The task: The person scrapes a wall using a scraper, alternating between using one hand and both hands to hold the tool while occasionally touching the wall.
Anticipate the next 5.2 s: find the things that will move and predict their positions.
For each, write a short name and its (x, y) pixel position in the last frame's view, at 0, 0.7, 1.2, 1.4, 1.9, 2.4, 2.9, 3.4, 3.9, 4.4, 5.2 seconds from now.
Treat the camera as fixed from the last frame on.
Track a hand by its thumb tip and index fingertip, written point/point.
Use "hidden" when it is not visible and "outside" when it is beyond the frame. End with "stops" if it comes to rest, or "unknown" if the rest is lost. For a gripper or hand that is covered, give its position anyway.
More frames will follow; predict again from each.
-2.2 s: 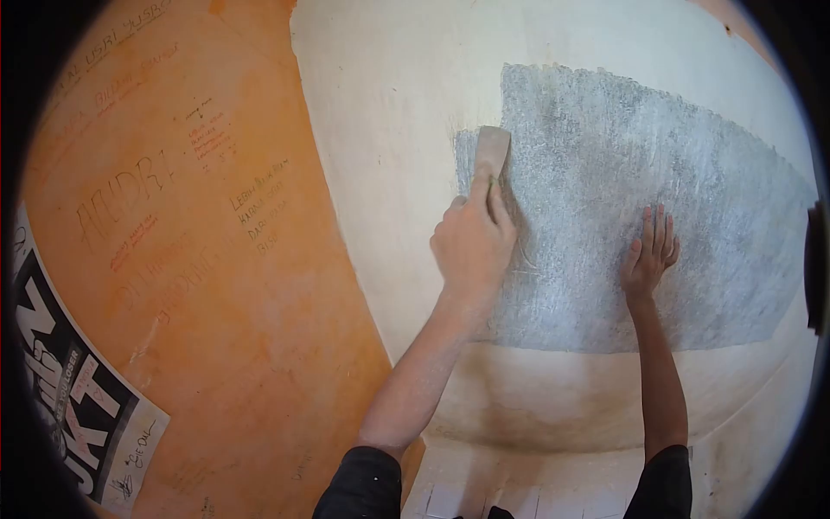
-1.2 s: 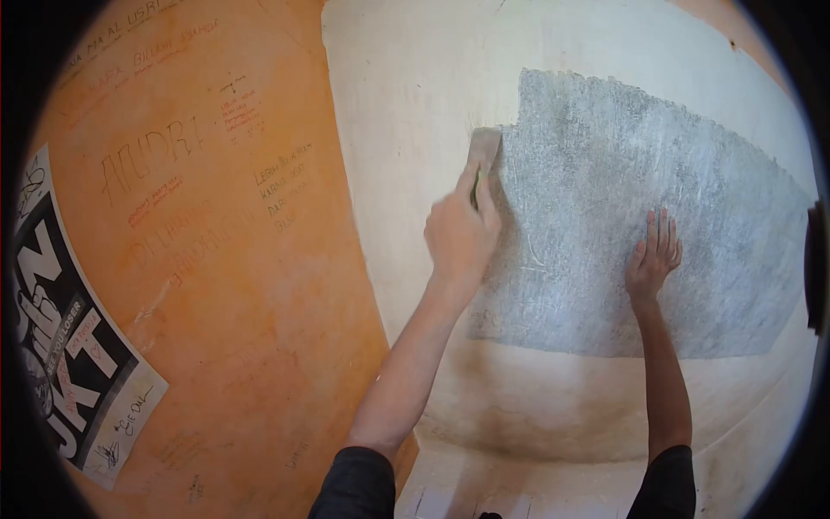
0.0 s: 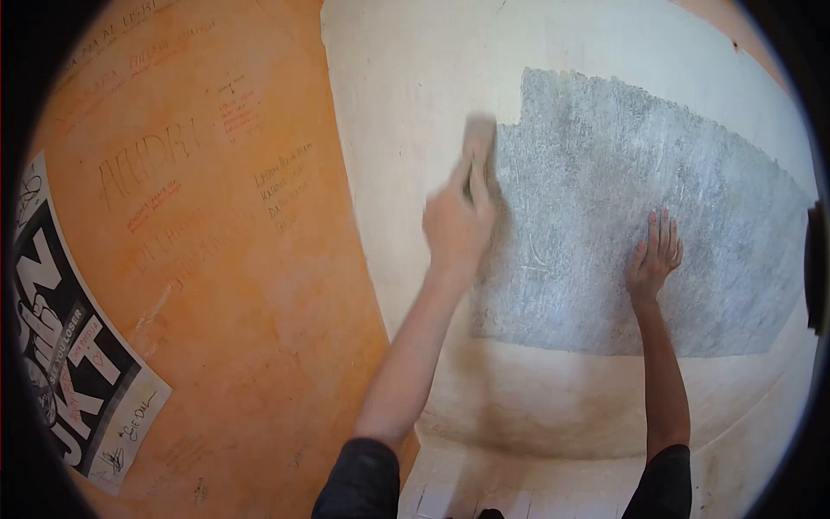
metal scraper with green handle: (475, 161) (470, 196) (476, 194) (476, 131) (476, 200) (484, 199) (493, 188) (488, 162) (478, 87) (488, 165) (508, 164)
left hand: (482, 168)/(472, 156) (473, 206)/(463, 193) (481, 204)/(469, 190) (483, 136)/(470, 127) (478, 203)/(468, 188) (493, 208)/(482, 194) (501, 190)/(490, 175) (491, 177)/(481, 166) (488, 87)/(475, 79) (494, 178)/(483, 161) (515, 179)/(505, 168)

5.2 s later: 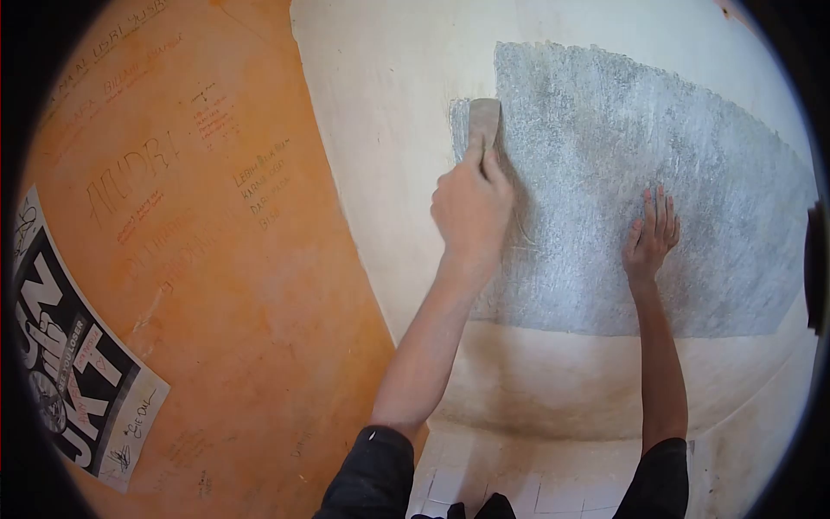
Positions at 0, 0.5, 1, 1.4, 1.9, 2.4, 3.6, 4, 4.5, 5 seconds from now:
metal scraper with green handle: (482, 143) (473, 140) (479, 75) (483, 97) (487, 138) (483, 75) (458, 182) (457, 133) (440, 135) (444, 140)
left hand: (489, 157)/(481, 146) (474, 148)/(465, 135) (486, 88)/(474, 75) (496, 105)/(485, 93) (492, 144)/(480, 131) (494, 85)/(483, 73) (463, 191)/(452, 177) (461, 142)/(449, 131) (445, 143)/(436, 139) (449, 140)/(433, 175)

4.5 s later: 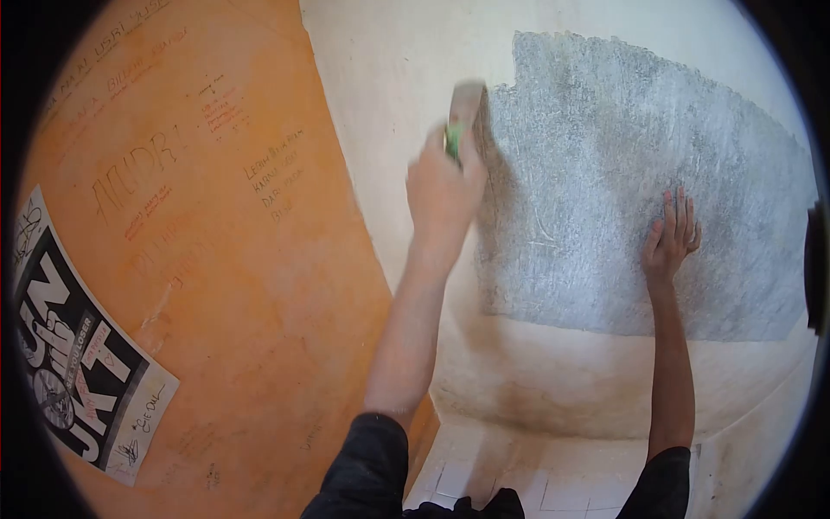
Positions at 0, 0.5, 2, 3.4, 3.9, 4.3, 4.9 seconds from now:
metal scraper with green handle: (458, 126) (462, 132) (470, 167) (472, 147) (454, 72) (465, 127) (467, 126)
left hand: (463, 135)/(453, 130) (467, 132)/(451, 168) (474, 175)/(461, 202) (480, 156)/(470, 185) (463, 79)/(456, 106) (474, 139)/(465, 165) (473, 130)/(462, 157)

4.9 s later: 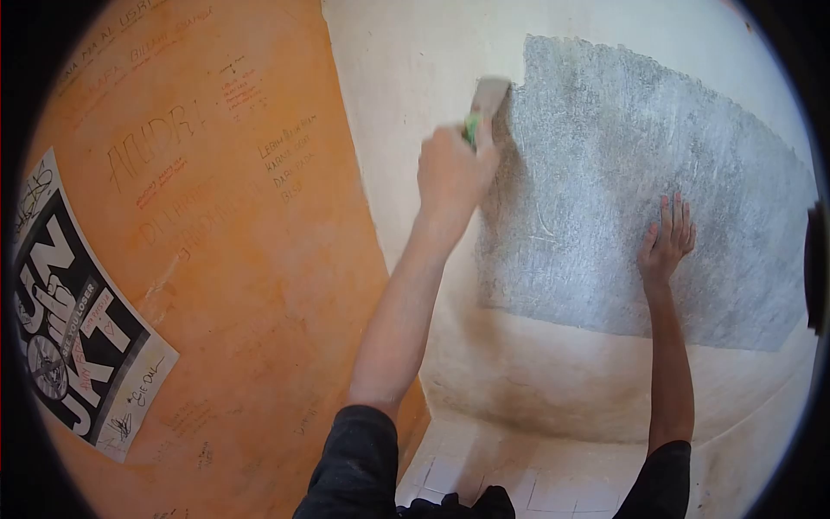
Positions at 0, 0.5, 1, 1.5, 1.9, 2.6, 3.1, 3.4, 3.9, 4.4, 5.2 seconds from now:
metal scraper with green handle: (477, 119) (474, 121) (483, 126) (474, 144) (482, 62) (488, 80) (477, 154) (492, 71) (511, 77) (514, 125) (538, 127)
left hand: (483, 123)/(471, 149) (483, 130)/(469, 158) (491, 133)/(483, 159) (483, 159)/(473, 182) (489, 76)/(477, 99) (495, 96)/(480, 118) (485, 162)/(475, 183) (502, 78)/(490, 98) (522, 88)/(511, 107) (525, 132)/(514, 158) (546, 127)/(531, 169)

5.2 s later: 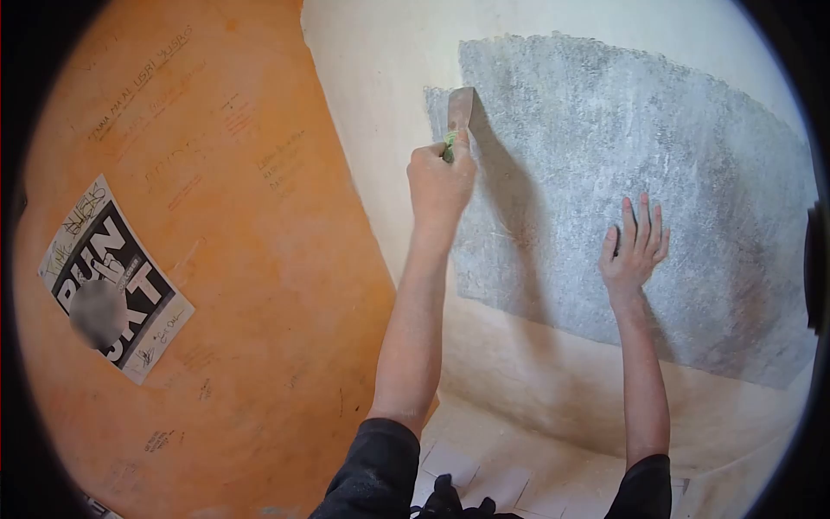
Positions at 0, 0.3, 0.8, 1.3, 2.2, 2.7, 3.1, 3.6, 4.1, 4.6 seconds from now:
metal scraper with green handle: (454, 134) (431, 94) (438, 188) (453, 161) (425, 129) (424, 151) (419, 145) (405, 87) (412, 140) (405, 128)
left hand: (459, 133)/(452, 172) (439, 85)/(436, 127) (423, 192)/(445, 204) (440, 169)/(446, 177) (416, 134)/(420, 139) (416, 157)/(416, 167) (412, 149)/(412, 160) (401, 94)/(402, 98) (409, 146)/(406, 154) (400, 133)/(398, 139)

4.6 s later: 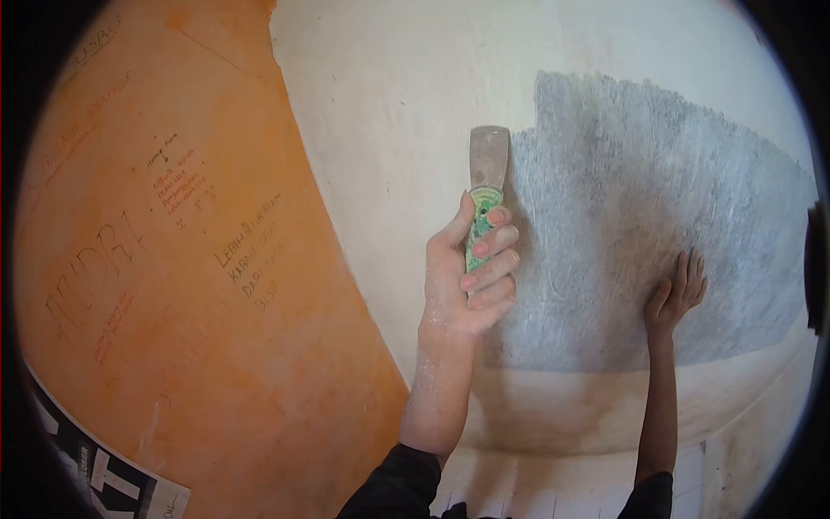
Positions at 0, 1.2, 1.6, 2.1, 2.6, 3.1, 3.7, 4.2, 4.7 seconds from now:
metal scraper with green handle: (486, 195) (517, 187) (507, 226) (480, 170) (494, 221) (518, 286) (577, 262) (568, 190) (528, 138)
left hand: (467, 200)/(488, 216) (495, 190)/(523, 208) (486, 227)/(510, 249) (458, 177)/(476, 194) (477, 223)/(489, 244) (497, 292)/(529, 305) (418, 344)/(394, 326) (439, 351)/(401, 332) (425, 334)/(397, 311)

